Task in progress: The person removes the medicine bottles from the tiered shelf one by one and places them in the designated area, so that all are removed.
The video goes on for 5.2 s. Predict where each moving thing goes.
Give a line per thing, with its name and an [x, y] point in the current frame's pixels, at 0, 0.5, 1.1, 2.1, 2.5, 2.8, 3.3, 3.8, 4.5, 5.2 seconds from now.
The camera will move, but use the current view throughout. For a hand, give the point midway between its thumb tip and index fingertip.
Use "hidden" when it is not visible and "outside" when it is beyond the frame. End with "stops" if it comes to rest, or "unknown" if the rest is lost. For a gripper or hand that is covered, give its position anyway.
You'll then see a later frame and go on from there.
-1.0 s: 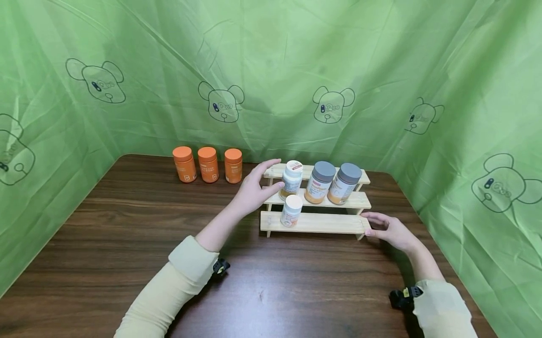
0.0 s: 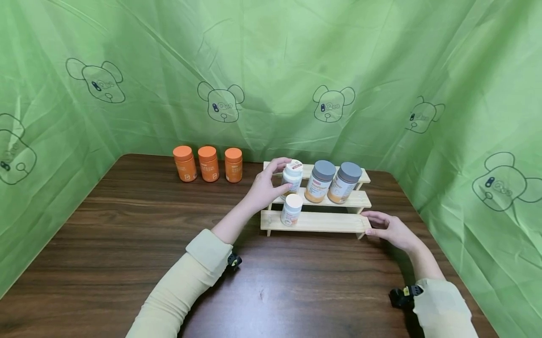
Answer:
white medicine bottle with yellow label: [292, 177] [292, 177] [287, 177] [264, 180] [250, 180] [242, 181] [235, 182] stops
left hand: [291, 173] [291, 173] [285, 171] [261, 172] [244, 173] [236, 174] [230, 174] [227, 177] [227, 175] [235, 168]

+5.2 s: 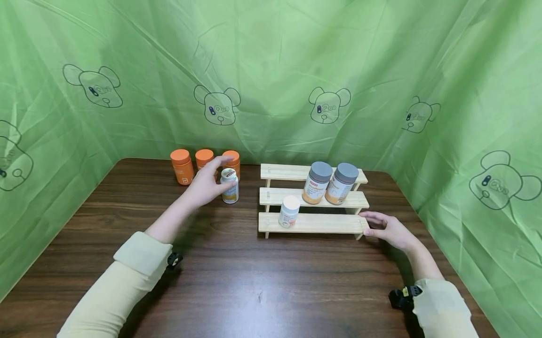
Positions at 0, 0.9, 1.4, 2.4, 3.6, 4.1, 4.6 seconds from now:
left hand: [232, 170] [260, 162] [284, 162] [315, 169] [326, 170] [323, 168] [317, 163]

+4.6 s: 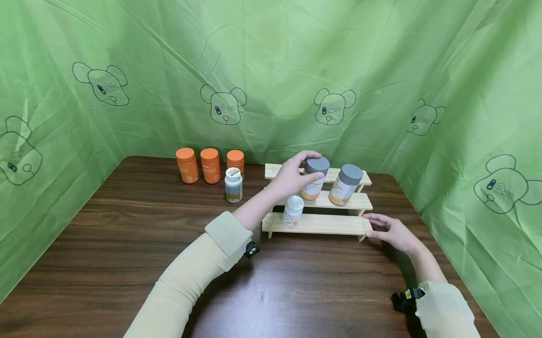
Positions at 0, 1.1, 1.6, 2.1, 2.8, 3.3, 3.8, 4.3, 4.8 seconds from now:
gray-lidded jar with white and orange label: [314, 178] [288, 167] [274, 164] [258, 163] [232, 166] [214, 175] [207, 181] stops
left hand: [321, 164] [293, 152] [279, 149] [261, 148] [230, 153] [213, 162] [205, 168] stops

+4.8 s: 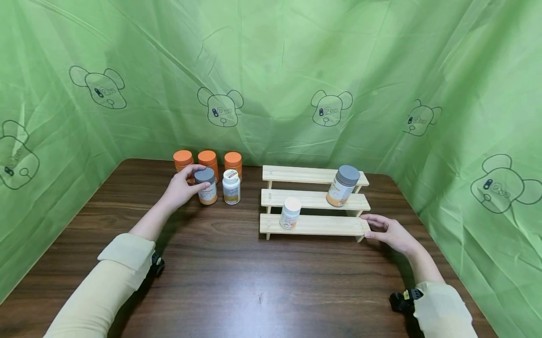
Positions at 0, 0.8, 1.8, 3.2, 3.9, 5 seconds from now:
left hand: [204, 174] [201, 168] [222, 155] [281, 167] [317, 176] [349, 180]

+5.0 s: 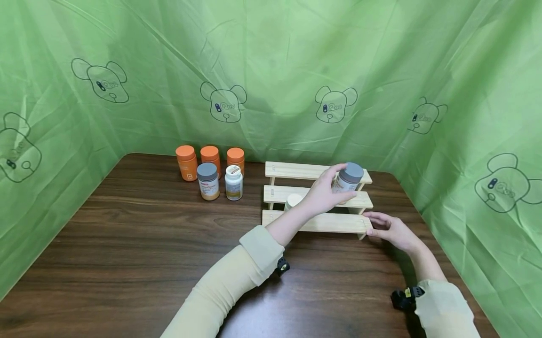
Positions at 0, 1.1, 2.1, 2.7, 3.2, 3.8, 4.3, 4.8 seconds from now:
gray-lidded jar with white and orange label: [346, 182] [347, 184] [344, 186] [344, 189] [338, 193] [320, 189] [301, 187] [281, 182]
left hand: [353, 178] [352, 175] [350, 176] [349, 176] [344, 178] [326, 174] [304, 172] [283, 167]

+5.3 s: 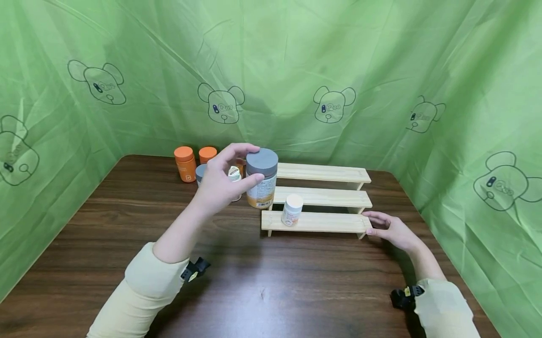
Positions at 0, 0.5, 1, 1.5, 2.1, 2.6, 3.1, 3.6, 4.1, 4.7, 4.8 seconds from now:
gray-lidded jar with white and orange label: [261, 178] [240, 179] [216, 181] [195, 181] [181, 180] stops
left hand: [258, 163] [234, 163] [209, 167] [187, 168] [173, 167] [174, 167] [175, 171] [175, 171] [177, 167] [191, 165] [194, 164]

